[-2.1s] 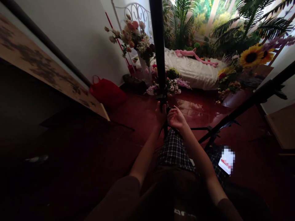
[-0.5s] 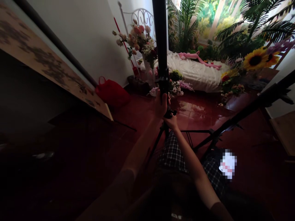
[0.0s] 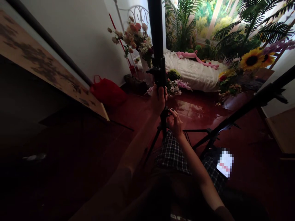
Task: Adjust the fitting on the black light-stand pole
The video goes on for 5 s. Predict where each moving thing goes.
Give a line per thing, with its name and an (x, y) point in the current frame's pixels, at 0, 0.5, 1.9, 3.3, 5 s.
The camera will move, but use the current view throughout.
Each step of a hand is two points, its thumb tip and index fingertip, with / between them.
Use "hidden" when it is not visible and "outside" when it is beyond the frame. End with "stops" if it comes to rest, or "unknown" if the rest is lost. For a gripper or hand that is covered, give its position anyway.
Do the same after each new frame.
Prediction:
black light stand: (160, 79) (160, 78) (159, 78) (161, 95) (161, 95)
black light stand: (251, 104) (251, 104) (251, 104) (262, 101) (264, 99)
left hand: (161, 86)/(164, 88) (160, 86)/(164, 89) (161, 89)/(164, 89) (232, 118)/(230, 118) unknown
right hand: (168, 118)/(169, 110) (171, 115)/(168, 110) (180, 118)/(177, 125) (242, 125)/(232, 127) (249, 84)/(252, 92)

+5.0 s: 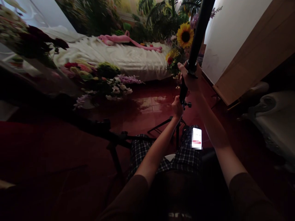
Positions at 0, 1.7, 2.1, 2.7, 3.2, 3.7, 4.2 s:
black light stand: (65, 109) (65, 109) (65, 109) (65, 109) (65, 109) (30, 82) (33, 84)
black light stand: (190, 72) (188, 82) (188, 80) (187, 81) (184, 83) stops
right hand: (177, 60)/(184, 68) (188, 107)/(188, 102) (189, 99)/(190, 100) unknown

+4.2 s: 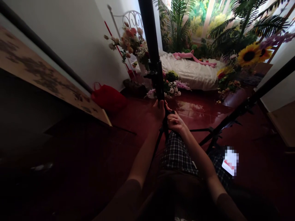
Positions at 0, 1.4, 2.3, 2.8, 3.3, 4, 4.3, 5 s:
black light stand: (158, 81) (158, 83) (160, 85) stops
black light stand: (249, 103) (249, 103) (249, 103) (249, 103) (249, 103) (249, 103) (249, 103) (259, 94)
right hand: (171, 112)/(176, 117) (189, 102)/(193, 112) (152, 98)/(154, 84) (152, 103)/(156, 90) (171, 116)/(172, 111) (171, 107)/(173, 117) (184, 117)/(183, 120) (225, 127)/(222, 127)

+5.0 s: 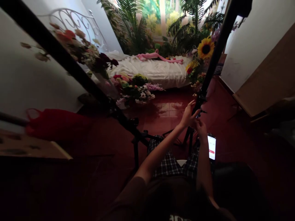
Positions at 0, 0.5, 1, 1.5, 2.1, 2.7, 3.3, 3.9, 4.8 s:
left hand: (197, 110)/(194, 103) (203, 106)/(200, 106) (203, 106)/(200, 106) (203, 106)/(200, 106) (203, 106)/(200, 106) (203, 106)/(199, 106) (201, 106)/(198, 102) (202, 106)/(199, 107) (202, 106)/(199, 108)
right hand: (194, 119)/(193, 119) (207, 110)/(203, 114) (205, 112)/(204, 113) (205, 113)/(206, 110) (204, 114)/(206, 103) (201, 120)/(200, 117) (192, 102)/(195, 102) (196, 65)/(200, 75) (200, 118)/(204, 108)

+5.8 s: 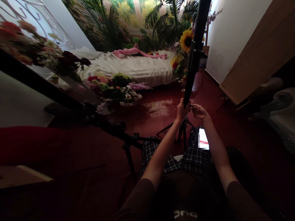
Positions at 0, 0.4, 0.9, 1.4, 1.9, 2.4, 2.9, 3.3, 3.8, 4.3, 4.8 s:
black light stand: (75, 106) (75, 106) (75, 106) (72, 103) (74, 103) (71, 101) (72, 100) (70, 99) (61, 98) (45, 87) (54, 90)
black light stand: (191, 77) (190, 77) (174, 88) stops
left hand: (190, 101)/(187, 103) (181, 121)/(181, 120) (108, 137)/(105, 137) (108, 124)/(115, 125) (107, 123)/(112, 121) (108, 124)/(112, 122) (105, 123)/(111, 121) (103, 124)/(109, 121) (68, 108)/(85, 105) (36, 92)/(67, 93) (49, 98)/(74, 98)
right hand: (191, 106)/(193, 104) (191, 105)/(194, 105) (181, 119)/(182, 121) (146, 127)/(146, 127) (126, 121)/(127, 127) (117, 125)/(126, 125) (119, 133)/(125, 123) (107, 126)/(108, 120) (108, 123)/(109, 123) (118, 128)/(118, 124) (119, 119)/(115, 115)

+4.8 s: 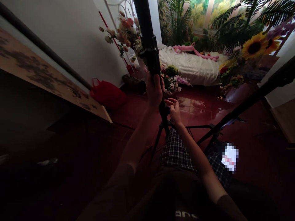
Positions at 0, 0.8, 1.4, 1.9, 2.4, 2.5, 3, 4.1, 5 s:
black light stand: (154, 69) (157, 70) (156, 71) (155, 71) (153, 70) (153, 69) (158, 90) stops
black light stand: (254, 98) (254, 98) (254, 98) (254, 98) (254, 98) (254, 98) (254, 98) (274, 91) (278, 85)
left hand: (155, 74)/(161, 78) (156, 74)/(162, 78) (155, 80)/(161, 79) (155, 80)/(161, 78) (155, 80)/(160, 80) (155, 80)/(159, 81) (170, 110)/(158, 102) (241, 109)/(238, 107) (239, 111)/(234, 110)
right hand: (171, 103)/(169, 99) (167, 107)/(167, 100) (169, 103)/(164, 102) (169, 104)/(169, 100) (192, 119)/(189, 118) (199, 119)/(196, 117) (222, 120)/(217, 120) (245, 119)/(233, 121) (241, 121)/(240, 121)

